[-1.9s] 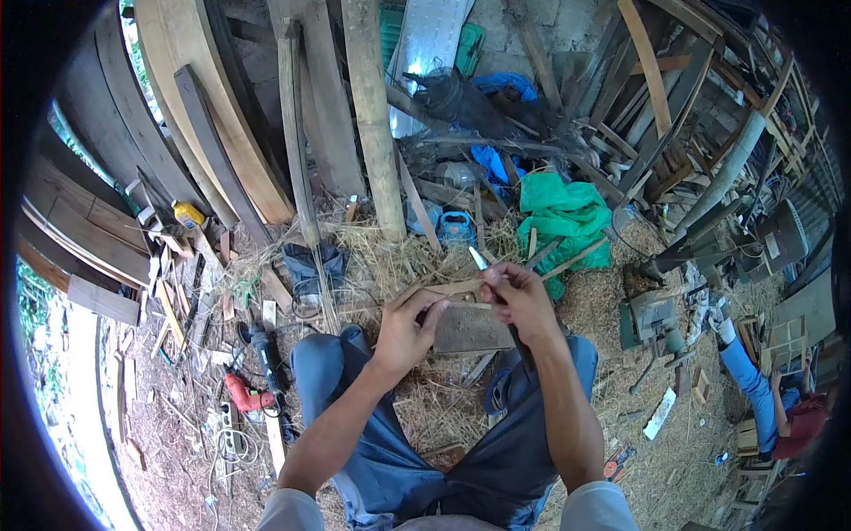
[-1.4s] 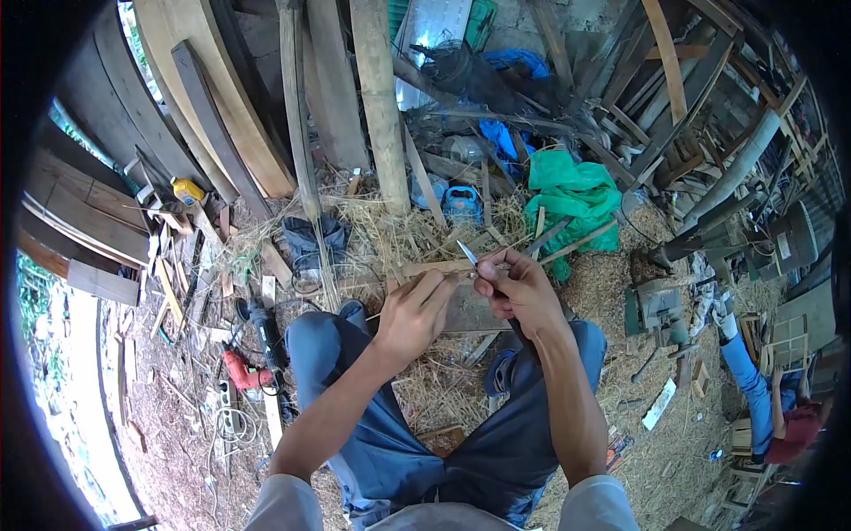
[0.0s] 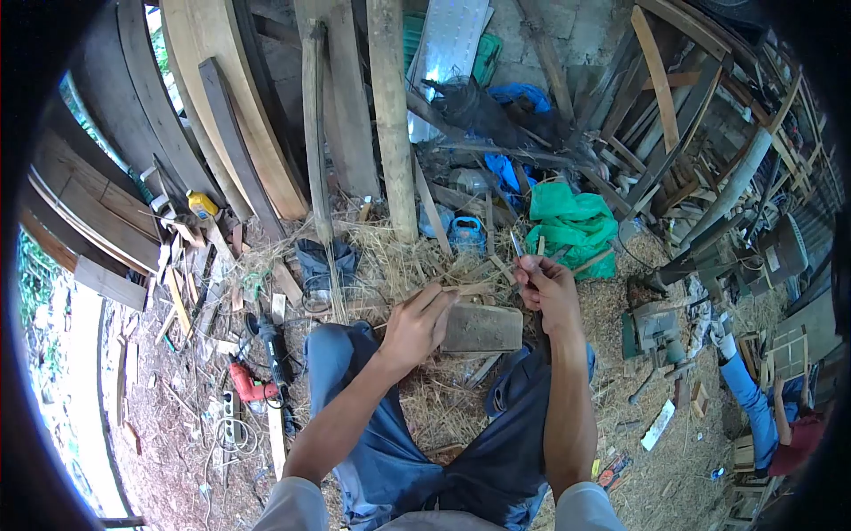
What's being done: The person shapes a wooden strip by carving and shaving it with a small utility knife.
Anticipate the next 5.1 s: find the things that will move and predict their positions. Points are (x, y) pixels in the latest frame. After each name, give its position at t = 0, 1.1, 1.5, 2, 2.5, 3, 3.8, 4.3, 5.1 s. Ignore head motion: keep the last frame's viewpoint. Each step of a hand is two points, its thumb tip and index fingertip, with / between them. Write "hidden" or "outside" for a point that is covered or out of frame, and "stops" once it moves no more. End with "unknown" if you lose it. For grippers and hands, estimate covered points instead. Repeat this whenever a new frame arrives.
small knife with dark handle: (527, 269) (513, 286) (519, 280) (510, 280) (520, 279) (552, 254) (573, 269) (513, 280) (489, 297)
thin wooden strip: (455, 288) (472, 291) (468, 292) (458, 287) (464, 299) (450, 295) (447, 298) (461, 294) (456, 297)
left hand: (445, 309)/(453, 296) (464, 303)/(462, 297) (462, 304)/(460, 299) (449, 297)/(446, 294) (458, 306)/(457, 302) (439, 305)/(439, 300) (433, 309)/(435, 307) (449, 308)/(450, 306) (449, 300)/(449, 297)
right hand: (526, 259)/(518, 264) (509, 270)/(501, 279) (514, 266)/(508, 273) (513, 265)/(504, 259) (517, 261)/(508, 268) (551, 242)/(540, 246) (574, 243)/(560, 244) (510, 265)/(497, 267) (482, 275)/(471, 282)

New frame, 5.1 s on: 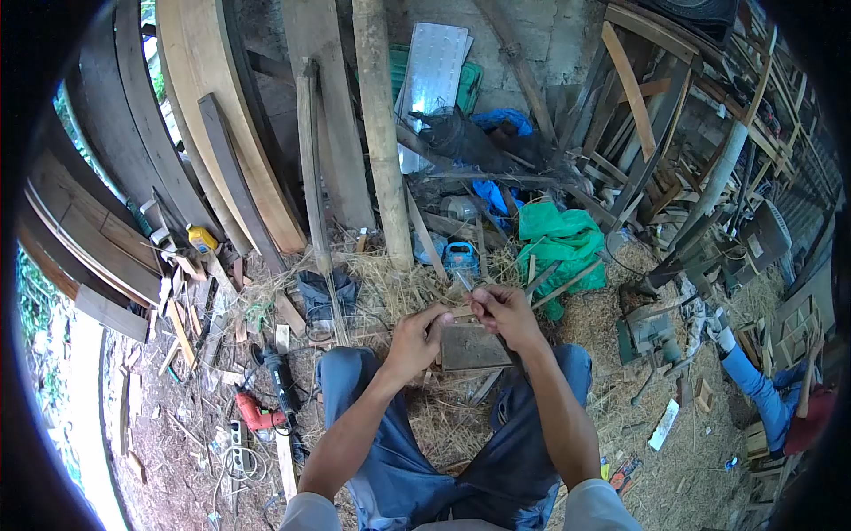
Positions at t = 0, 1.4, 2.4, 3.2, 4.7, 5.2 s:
small knife with dark handle: (484, 311) (501, 289) (498, 298) (518, 284) (480, 323) (494, 317)
thin wooden strip: (455, 312) (436, 260) (432, 290) (465, 307) (457, 318) (470, 319)
left hand: (448, 315)/(448, 313) (436, 302)/(440, 301) (412, 287)/(416, 287) (454, 323)/(455, 323) (457, 321)/(460, 329) (460, 325)/(462, 327)
right hand: (477, 291)/(467, 298) (499, 284)/(496, 281) (475, 301)/(479, 302) (512, 276)/(501, 276) (471, 311)/(461, 314) (484, 304)/(481, 311)

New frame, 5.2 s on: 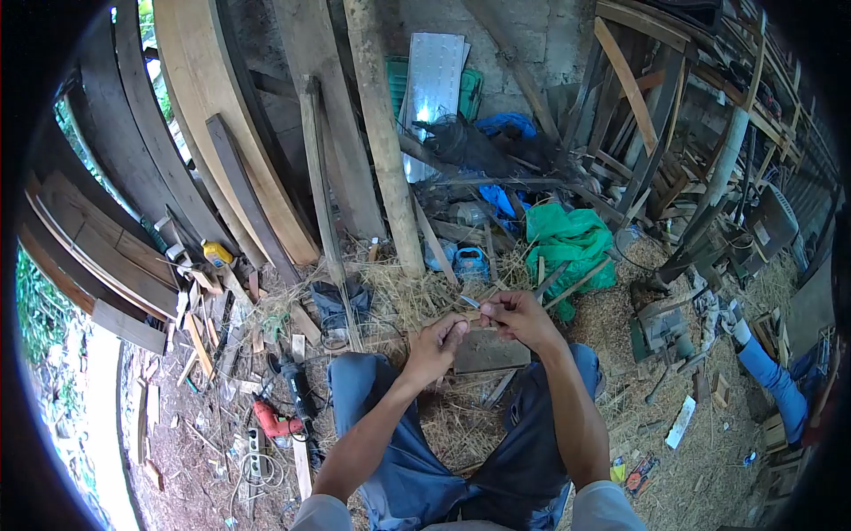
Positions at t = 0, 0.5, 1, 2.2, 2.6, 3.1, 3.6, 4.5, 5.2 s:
small knife with dark handle: (495, 317) (495, 310) (499, 309) (530, 284) (531, 288) (494, 308) (492, 302) (470, 316) (500, 299)
thin wooden strip: (472, 320) (466, 320) (465, 320) (453, 314) (461, 293) (467, 316) (466, 315) (453, 317) (461, 318)
left hand: (463, 327)/(465, 329) (455, 328)/(455, 326) (453, 329)/(454, 326) (441, 327)/(442, 326) (439, 317)/(441, 325) (457, 324)/(462, 332) (457, 322)/(462, 328) (450, 320)/(453, 327) (450, 326)/(452, 335)
right hand: (485, 305)/(483, 312) (489, 301)/(490, 306) (492, 299)/(490, 303) (527, 276)/(524, 281) (530, 278)/(525, 274) (485, 296)/(484, 305) (482, 295)/(482, 301) (464, 311)/(461, 318) (493, 291)/(491, 299)

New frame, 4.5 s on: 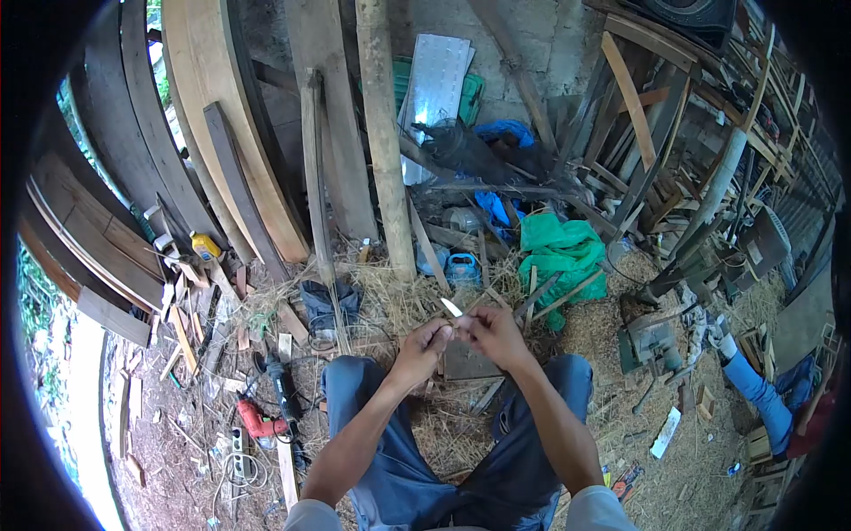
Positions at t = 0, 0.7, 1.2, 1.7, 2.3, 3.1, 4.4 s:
small knife with dark handle: (469, 325) (500, 308) (518, 296) (561, 279) (510, 303) (525, 298) (534, 293)
left hand: (449, 329)/(451, 335) (450, 335)/(451, 343) (447, 335)/(449, 342) (440, 338)/(441, 347) (445, 333)/(447, 348) (438, 334)/(438, 347) (440, 345)/(442, 356)
right hand: (464, 320)/(460, 326) (494, 300)/(491, 309) (517, 284)/(512, 292) (555, 269)/(549, 277) (503, 295)/(494, 302) (522, 287)/(513, 293) (537, 274)/(526, 268)

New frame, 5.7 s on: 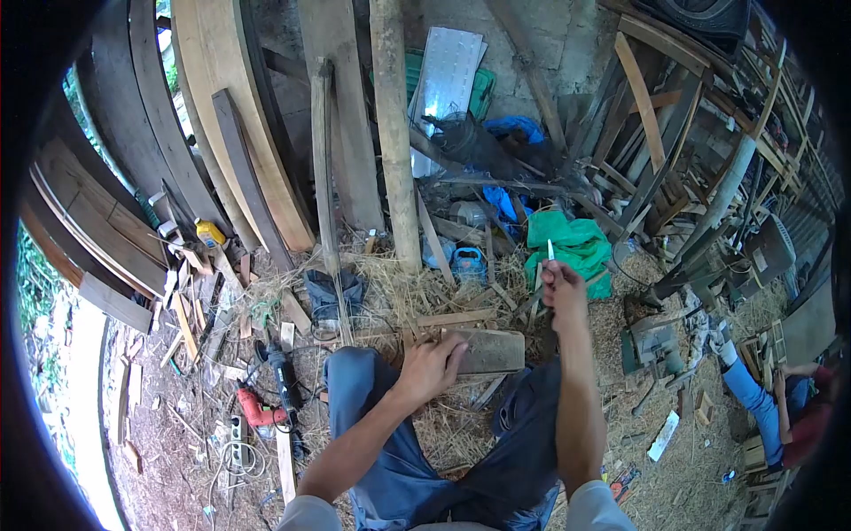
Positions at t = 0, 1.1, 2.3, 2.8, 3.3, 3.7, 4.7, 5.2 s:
small knife with dark handle: (552, 275) (542, 282) (484, 325) (504, 307) (499, 311) (523, 297) (561, 289) (497, 311)
thin wooden strip: (463, 337) (468, 328) (468, 323) (464, 324) (465, 322) (455, 322) (451, 317) (466, 321)
left hand: (463, 346)/(462, 341) (462, 336)/(461, 331) (456, 333)/(456, 331) (454, 336)/(454, 334) (452, 331)/(454, 328) (444, 328)/(444, 327) (440, 324)/(437, 325) (455, 328)/(453, 329)
right hand: (548, 268)/(539, 271) (540, 271)/(530, 274) (477, 315)/(477, 319) (496, 299)/(499, 305) (503, 293)/(502, 299) (517, 287)/(519, 296) (568, 267)/(557, 266) (491, 296)/(482, 303)

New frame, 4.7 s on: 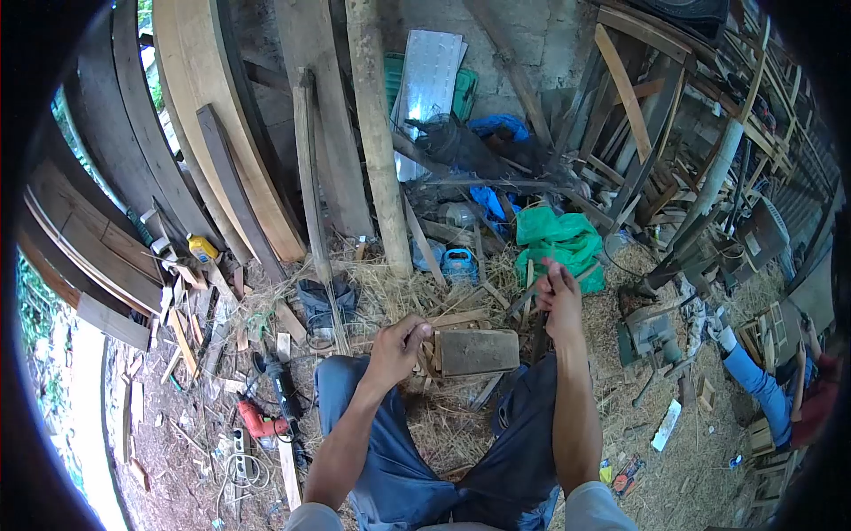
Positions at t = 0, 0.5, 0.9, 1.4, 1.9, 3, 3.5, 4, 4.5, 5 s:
small knife with dark handle: (548, 285) (484, 312) (483, 314) (520, 285) (505, 300) (536, 283) (499, 302) (499, 303) (486, 304) (488, 306)
left hand: (427, 327)/(425, 328) (442, 331)/(441, 332) (444, 332)/(442, 334) (434, 334)/(434, 335) (438, 334)/(437, 333) (424, 332)/(423, 333) (420, 319)/(417, 323) (422, 320)/(419, 322) (424, 320)/(422, 323) (439, 331)/(439, 331)
right hand: (554, 263)/(542, 263) (477, 297)/(469, 304) (474, 298)/(468, 310) (517, 271)/(506, 281) (501, 285)/(490, 300) (533, 271)/(519, 283) (487, 297)/(482, 291) (491, 296)/(491, 286) (477, 300)/(475, 291) (484, 291)/(473, 299)

